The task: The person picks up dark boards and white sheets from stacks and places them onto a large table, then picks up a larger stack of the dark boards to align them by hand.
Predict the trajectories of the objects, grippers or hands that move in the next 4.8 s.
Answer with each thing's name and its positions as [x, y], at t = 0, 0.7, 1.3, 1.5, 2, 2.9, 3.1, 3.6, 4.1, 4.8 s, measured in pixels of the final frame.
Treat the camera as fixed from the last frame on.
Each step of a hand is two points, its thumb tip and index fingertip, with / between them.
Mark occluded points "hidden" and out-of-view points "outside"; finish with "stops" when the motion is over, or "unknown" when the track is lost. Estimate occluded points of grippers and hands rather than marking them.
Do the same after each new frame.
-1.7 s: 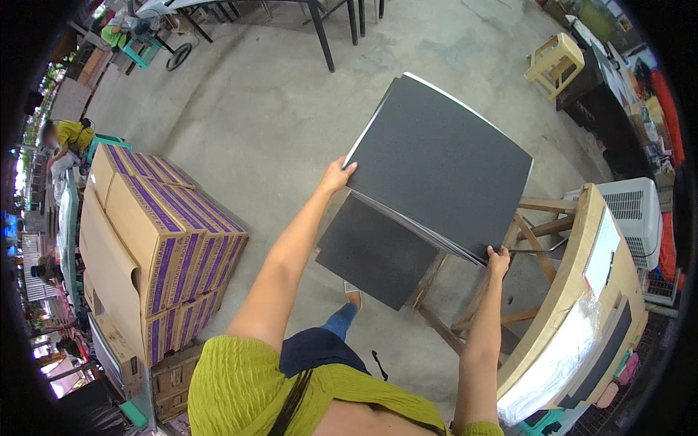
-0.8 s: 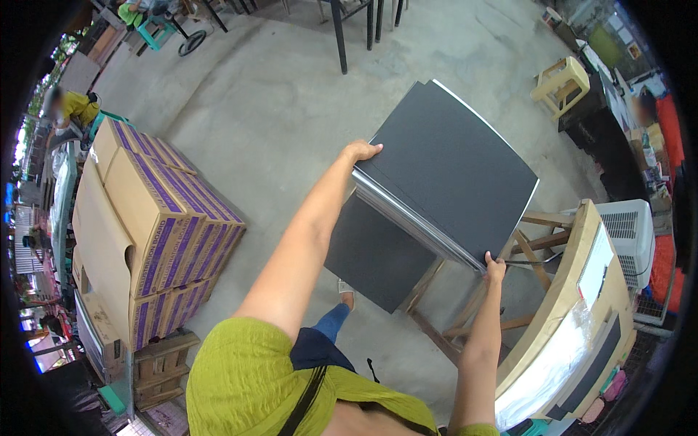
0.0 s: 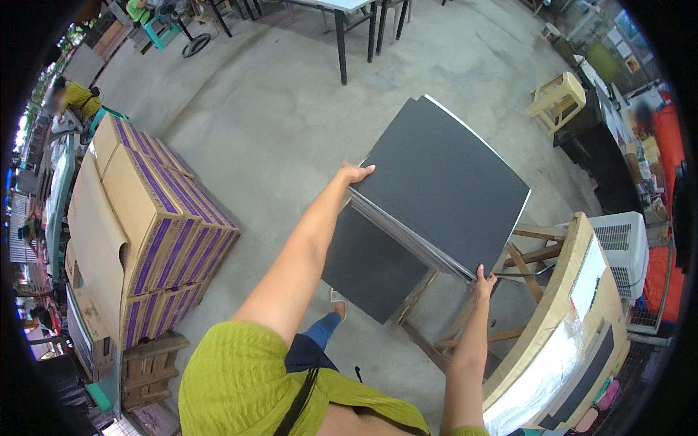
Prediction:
stack of black and white boards: [442, 185] [439, 217] [417, 265] [450, 311] outside outside [588, 431] outside [575, 435] outside
left hand: [376, 168]/[352, 170] [381, 186]/[363, 193] [340, 213]/[329, 219] [326, 263]/[328, 248] outside/[492, 403] outside/[583, 422] outside/[580, 429] outside outside unknown
right hand: [480, 265]/[487, 273] [483, 276]/[484, 286] [490, 308]/[476, 312] [511, 362]/[496, 356] outside outside outside [607, 420]/[611, 407] [612, 409]/[617, 395] [617, 407]/[621, 395]

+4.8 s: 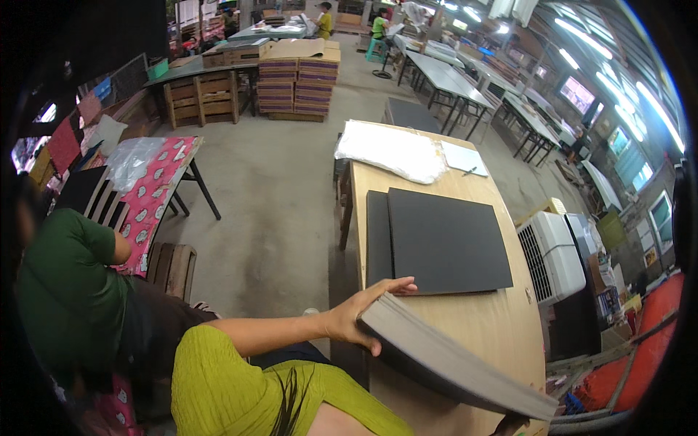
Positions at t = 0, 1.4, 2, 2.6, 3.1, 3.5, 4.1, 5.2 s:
stack of black and white boards: [447, 360] [466, 366] [478, 361] [474, 344] [468, 343] [497, 386] [476, 388] [470, 345]
left hand: [377, 361]/[409, 278] [438, 374]/[491, 344] [459, 366]/[489, 347] [389, 338]/[402, 300] [410, 333]/[400, 291] [532, 291]/[534, 300] [573, 336]/[559, 361] [386, 383]/[405, 337]
right hand: [545, 397]/[548, 393] [557, 380]/[567, 378] [447, 369]/[498, 365] [450, 360]/[498, 330] [548, 367]/[553, 353] outside [351, 416]/outside [533, 369]/[539, 361]

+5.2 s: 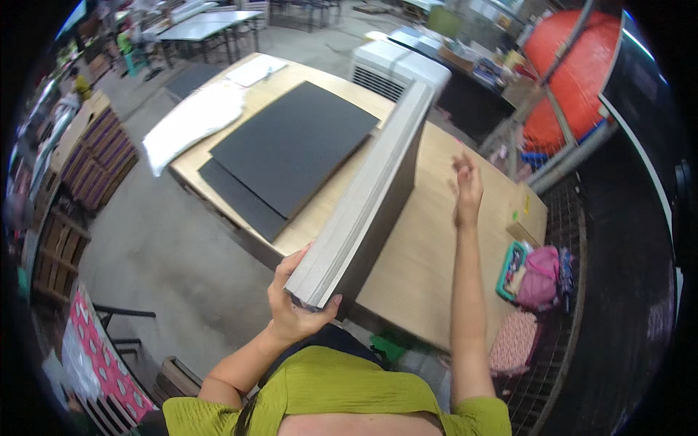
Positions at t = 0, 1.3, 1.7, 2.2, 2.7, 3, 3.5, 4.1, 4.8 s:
stack of black and white boards: [371, 202] [396, 198] [402, 207] [413, 199] [408, 205] [404, 206] [402, 205] [403, 209] [396, 209]
left hand: [342, 300]/[306, 252] [328, 271]/[286, 250] [377, 246]/[363, 167] [405, 238]/[404, 183] [394, 195]/[408, 180] [390, 201]/[409, 181] [387, 202]/[407, 180] [389, 203]/[411, 183] [389, 222]/[384, 199]
right hand: [464, 166]/[463, 155] [491, 141]/[469, 132] [488, 142]/[465, 128] [404, 239]/[421, 195] [403, 236]/[409, 192] [408, 238]/[407, 195] [406, 238]/[404, 195] [409, 241]/[408, 202] [410, 241]/[410, 200]

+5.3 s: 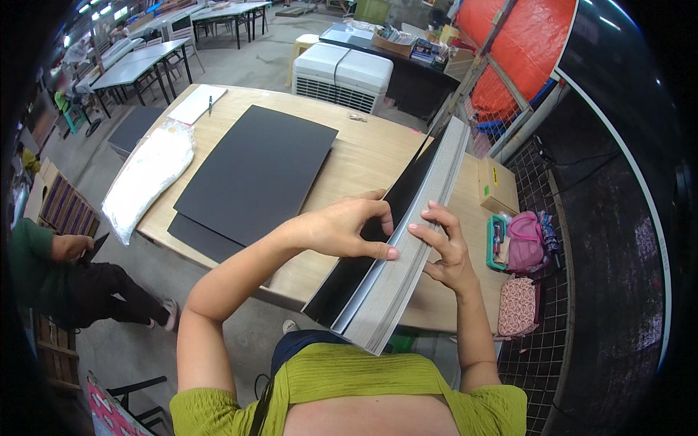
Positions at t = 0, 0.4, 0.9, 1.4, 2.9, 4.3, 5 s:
left hand: [396, 261]/[384, 234] [391, 257]/[379, 232] [382, 245]/[381, 228] [396, 250]/[375, 242] [389, 238]/[386, 238] [391, 243]/[384, 238] [383, 236]/[376, 235]

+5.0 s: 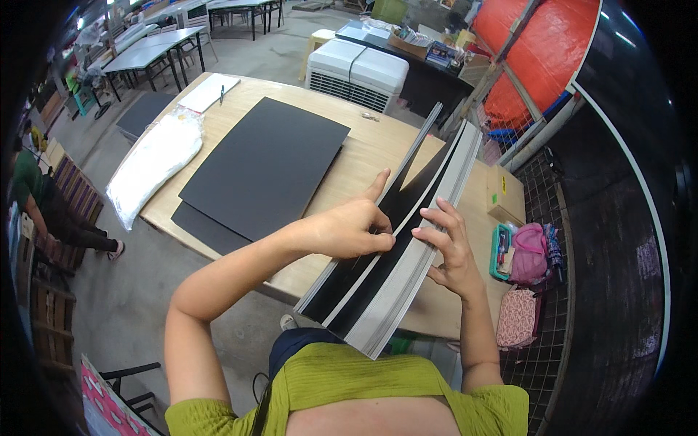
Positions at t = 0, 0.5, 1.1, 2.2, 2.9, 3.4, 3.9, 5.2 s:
stack of black and white boards: [399, 240] [409, 246] [409, 244] [405, 242] [412, 245] [405, 241] [407, 242] [402, 233]
left hand: [391, 241]/[384, 239] [398, 245]/[400, 226] [400, 250]/[406, 213] [373, 230]/[391, 193] [396, 245]/[396, 185] [392, 239]/[392, 183] [390, 238]/[394, 180] [374, 232]/[396, 227]
right hand: [416, 262]/[414, 232] [423, 264]/[423, 230] [421, 262]/[421, 220] [422, 262]/[428, 225] [423, 261]/[424, 225] [416, 259]/[414, 219] stops

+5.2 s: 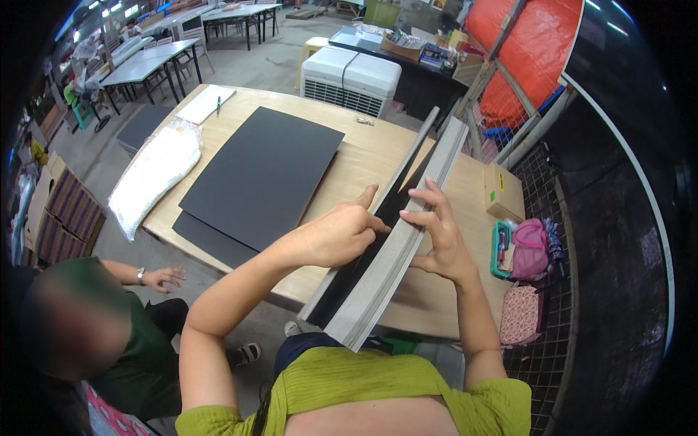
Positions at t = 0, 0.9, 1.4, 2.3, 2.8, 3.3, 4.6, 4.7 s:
left hand: [364, 231]/[387, 226] [390, 245]/[386, 235] [390, 247]/[388, 236] [398, 249]/[391, 243] [398, 252]/[390, 244] [393, 243]/[394, 238] [395, 251]/[386, 249] [395, 252]/[386, 250]
right hand: [404, 257]/[406, 214] [404, 258]/[407, 223] [405, 260]/[409, 225] [408, 261]/[417, 231] stops

